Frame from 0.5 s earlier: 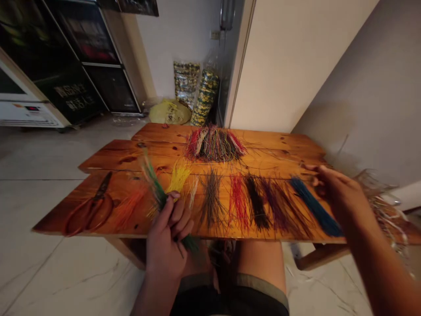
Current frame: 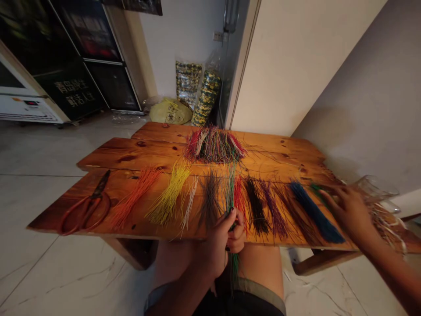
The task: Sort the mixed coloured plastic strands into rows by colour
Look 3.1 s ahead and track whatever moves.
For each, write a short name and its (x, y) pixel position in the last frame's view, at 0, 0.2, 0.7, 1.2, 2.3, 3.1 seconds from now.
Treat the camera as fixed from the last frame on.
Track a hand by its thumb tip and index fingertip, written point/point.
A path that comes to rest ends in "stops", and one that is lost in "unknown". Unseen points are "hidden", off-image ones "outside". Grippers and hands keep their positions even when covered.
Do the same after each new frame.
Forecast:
bundle of green plastic strands: (232, 224) (243, 222) (281, 201) (285, 204) (284, 195) (267, 169)
left hand: (238, 212)/(242, 224) (251, 219)/(252, 235) (225, 219)/(238, 229) (222, 203)/(231, 199) (223, 202)/(233, 200) (235, 199)/(234, 196)
right hand: (310, 197)/(307, 190) (262, 209)/(250, 202) (299, 176)/(302, 192) (295, 186)/(291, 211) (268, 182)/(269, 212) (230, 189)/(226, 193)

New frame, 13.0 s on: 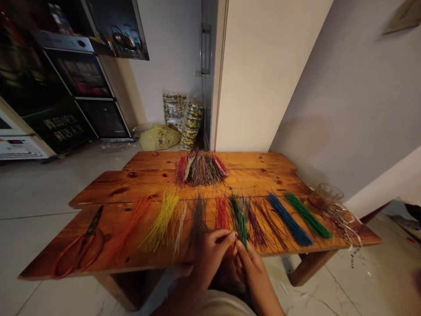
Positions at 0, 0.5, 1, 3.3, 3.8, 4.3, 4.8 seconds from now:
bundle of green plastic strands: (242, 230) (256, 241) (254, 239) (346, 226) (263, 237) (208, 240) (205, 231)
left hand: (236, 235)/(240, 240) (223, 219)/(225, 221) (219, 216)/(222, 217) (169, 238)/(170, 239) (236, 259)/(231, 236) unknown
right hand: (238, 243)/(237, 254) (251, 252)/(248, 266) (253, 253)/(246, 259) (335, 226)/(336, 229) (264, 246)/(258, 256) (221, 287)/(221, 293) (240, 266)/(240, 279)

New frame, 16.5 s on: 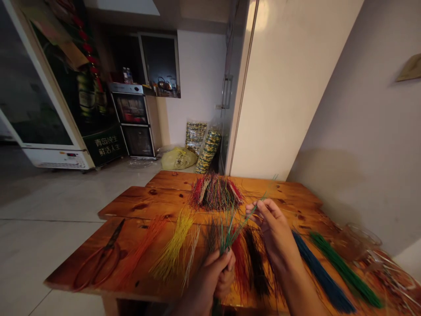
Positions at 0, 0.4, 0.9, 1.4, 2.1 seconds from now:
bundle of green plastic strands: (224, 251) (216, 247) (233, 257) (235, 259) (232, 262)
few thin green plastic strands: (255, 206) (302, 199) (247, 222) (248, 226) (259, 203)
left hand: (234, 253)/(228, 268) (226, 247)/(224, 263) (238, 267)/(235, 286) (241, 268)/(238, 287) (235, 265)/(239, 288)
right hand: (259, 202)/(259, 207) (300, 194)/(300, 199) (242, 225)/(239, 224) (240, 229)/(240, 226) (260, 198)/(260, 199)

